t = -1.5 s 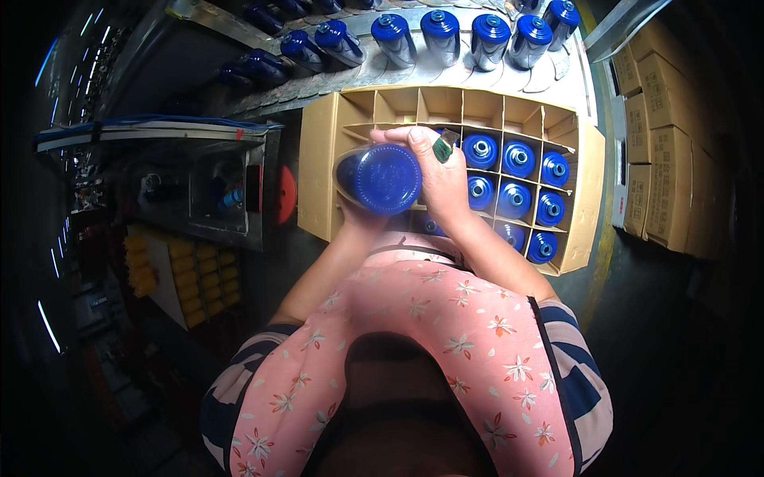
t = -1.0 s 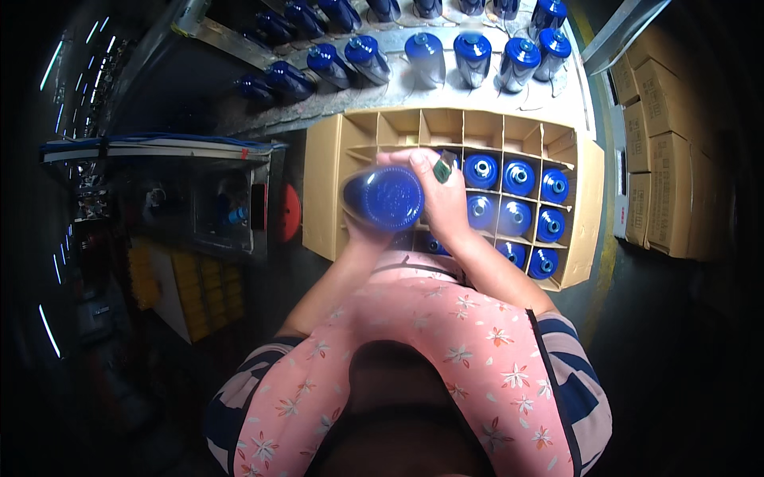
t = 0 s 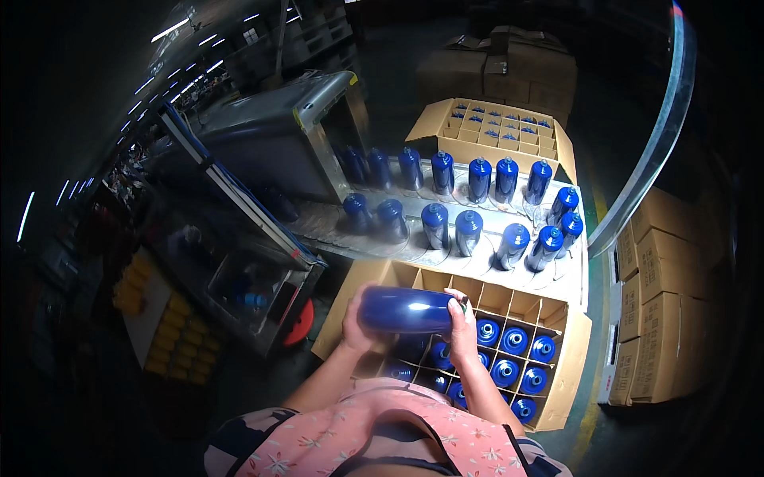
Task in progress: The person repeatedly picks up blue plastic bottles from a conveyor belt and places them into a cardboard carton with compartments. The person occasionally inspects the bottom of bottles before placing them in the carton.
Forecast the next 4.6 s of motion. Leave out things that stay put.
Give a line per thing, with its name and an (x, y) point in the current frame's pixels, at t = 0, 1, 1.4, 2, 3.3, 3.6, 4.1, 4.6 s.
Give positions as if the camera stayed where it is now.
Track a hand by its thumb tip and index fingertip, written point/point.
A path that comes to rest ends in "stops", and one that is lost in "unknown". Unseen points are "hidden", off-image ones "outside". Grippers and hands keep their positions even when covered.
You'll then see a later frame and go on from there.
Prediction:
blue bottle: (406, 311) (363, 298) (347, 240) (369, 223) (485, 241) stops
left hand: (355, 295)/(378, 285) (316, 283)/(342, 284) (310, 231)/(321, 234) (364, 203)/(352, 202) (448, 388)/(456, 385) (443, 386)/(452, 384) (412, 358)/(420, 344) (410, 358)/(418, 345)
right hand: (450, 302)/(446, 293) (580, 326)/(583, 315) (576, 359)/(572, 356) (558, 340)/(556, 337) (602, 354)/(599, 351) (600, 359)/(596, 357) (578, 345)/(573, 342) (578, 350)/(573, 348)

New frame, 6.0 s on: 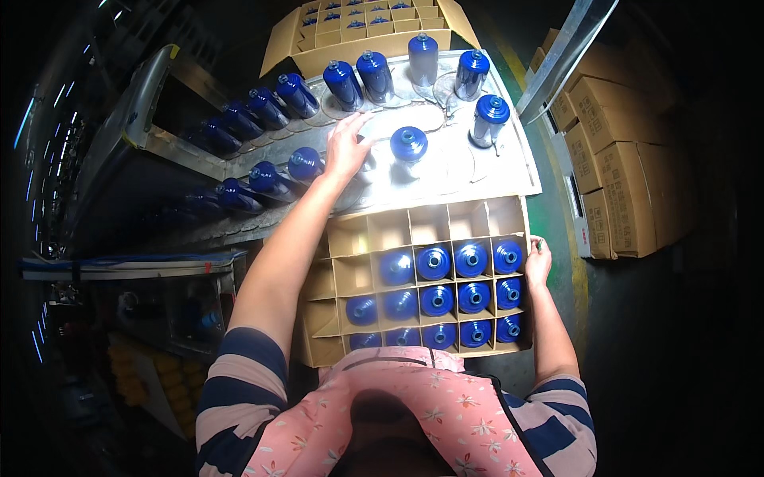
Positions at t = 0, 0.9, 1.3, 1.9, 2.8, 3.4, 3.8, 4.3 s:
blue bottle: (362, 310) (362, 310) (362, 310) (362, 310) (327, 285) (334, 294) stops
left hand: (376, 140)/(371, 118) (426, 176)/(426, 157) (322, 307)/(320, 295) (359, 328)/(358, 312) (274, 294)/(293, 276) (312, 292)/(329, 271) (337, 297)/(347, 278) (318, 295)/(336, 273)
right hand: (535, 241)/(530, 239) (533, 241)/(528, 240) (549, 249)/(545, 247) (554, 247)/(550, 245) (348, 306)/(354, 262) (326, 300)/(324, 274) (337, 283)/(330, 274) (337, 288)/(333, 274)

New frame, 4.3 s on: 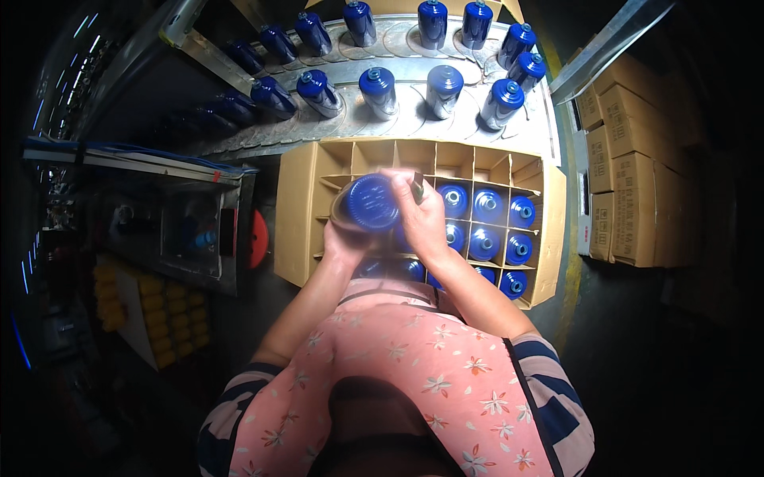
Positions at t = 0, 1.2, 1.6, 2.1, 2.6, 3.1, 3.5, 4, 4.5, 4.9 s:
blue bottle: (368, 204) (293, 39) (326, 39) hidden hidden hidden hidden hidden hidden hidden
blue bottle: hidden hidden hidden hidden (348, 112) (373, 80) (412, 77) (462, 75) stops
blue bottle: hidden hidden hidden hidden (307, 119) (307, 119) (307, 119) (307, 119) (357, 87) (405, 74)
left hand: (343, 204)/(363, 185) (254, 27)/(259, 23) (321, 12)/(311, 13) (324, 20)/(318, 12) (318, 17)/(311, 8) (374, 84)/(376, 67) (408, 83)/(404, 70) (363, 79)/(358, 62) (352, 87)/(349, 75) (353, 86)/(347, 70)
right hand: (390, 182)/(382, 172) (534, 223)/(545, 209) (533, 264)/(548, 237) (536, 271)/(552, 241) (535, 279)/(552, 250) (532, 232)/(547, 207) (534, 217)/(545, 195) (540, 221)/(552, 198) (534, 215)/(545, 193) (543, 222)/(555, 200)

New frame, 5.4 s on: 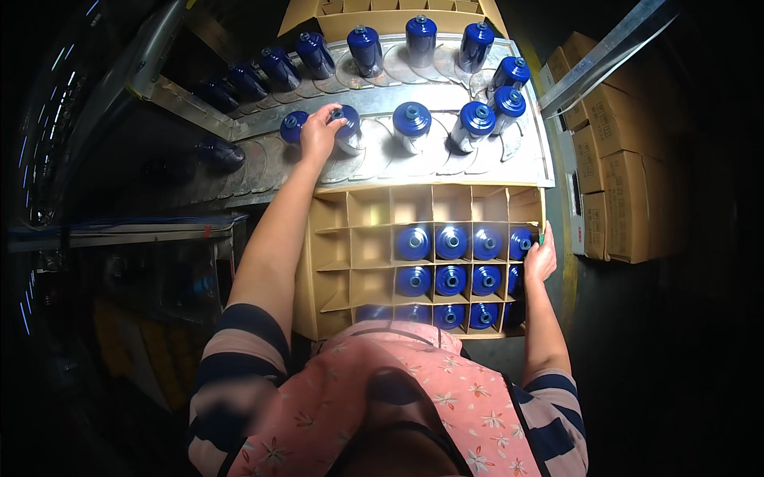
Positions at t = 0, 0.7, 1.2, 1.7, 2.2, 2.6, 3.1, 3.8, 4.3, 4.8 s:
blue bottle: (346, 128) (542, 138) stops
blue bottle: hidden (228, 167) (228, 167) (228, 167) (228, 167) (365, 130) (432, 134) stops
blue bottle: (413, 242) (413, 242) (407, 261) (251, 193) (282, 150) (328, 135) (328, 135) (328, 135) (328, 135) (467, 135)
blue bottle: (486, 243) (486, 243) (486, 243) (498, 247) (522, 264) (519, 266) (511, 158) (499, 148) stops
blue bottle: hidden hidden hidden hidden hidden (275, 144) (275, 144) (298, 138) (326, 135) (424, 139)
left hand: (343, 123)/(337, 110) (411, 272)/(420, 248) (414, 252)/(416, 235) (245, 184)/(235, 168) (292, 137)/(280, 121) (365, 133)/(361, 116) (386, 142)/(380, 116) (290, 126)/(267, 115) (323, 127)/(316, 112) (416, 125)/(413, 111)
right hand: (538, 246)/(549, 224) (551, 242)/(555, 230) (494, 256)/(502, 240) (499, 253)/(507, 237) (518, 271)/(528, 257) (521, 267)/(529, 257) (521, 160)/(528, 150) (564, 200)/(567, 187) (579, 285)/(577, 278) (581, 273)/(582, 267)

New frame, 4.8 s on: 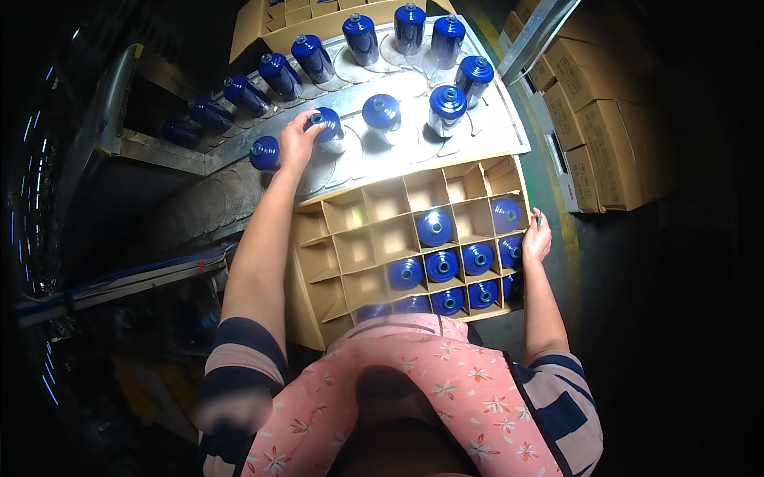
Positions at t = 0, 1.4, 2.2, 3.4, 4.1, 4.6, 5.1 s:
blue bottle: (325, 129) (215, 109) stops
blue bottle: (434, 227) (313, 228) (234, 170) (317, 129) stops
blue bottle: (506, 215) (506, 215) (435, 203) (313, 134) (348, 114) stops
blue bottle: (406, 273) (406, 273) (406, 273) (406, 273) (406, 273) (352, 261) (354, 264)
left hand: (320, 127)/(316, 115) (258, 226)/(267, 209) (243, 156)/(233, 150) (283, 269)/(262, 258) (282, 274)/(264, 262) (276, 264)/(258, 256) (283, 262)/(265, 253)
right hand: (535, 215)/(535, 209) (479, 216)/(486, 201) (460, 206)/(465, 192) (366, 102)/(373, 93) (407, 128)/(404, 121) (360, 265)/(357, 253) (360, 268)/(354, 255)

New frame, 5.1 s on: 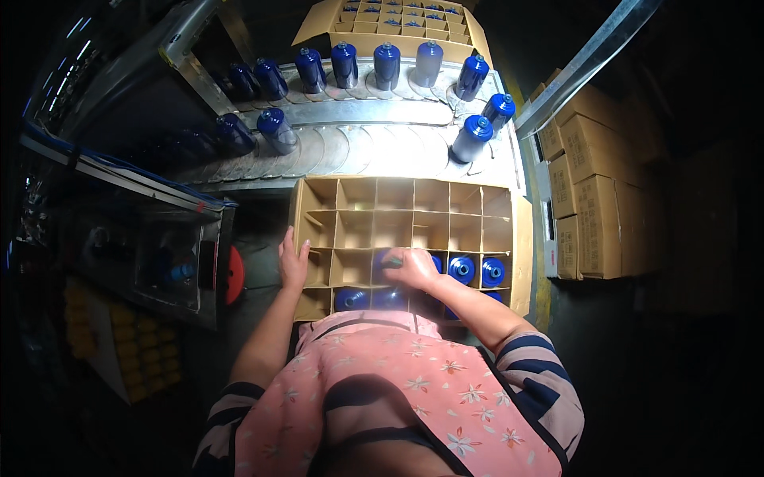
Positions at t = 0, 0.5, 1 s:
blue bottle: (388, 265) (445, 144) (461, 145)
left hand: (306, 243)/(290, 228) (294, 244)/(281, 228) (295, 256)/(283, 240)
right hand: (392, 270)/(388, 257) (457, 141)/(463, 136) (469, 186)/(468, 178)

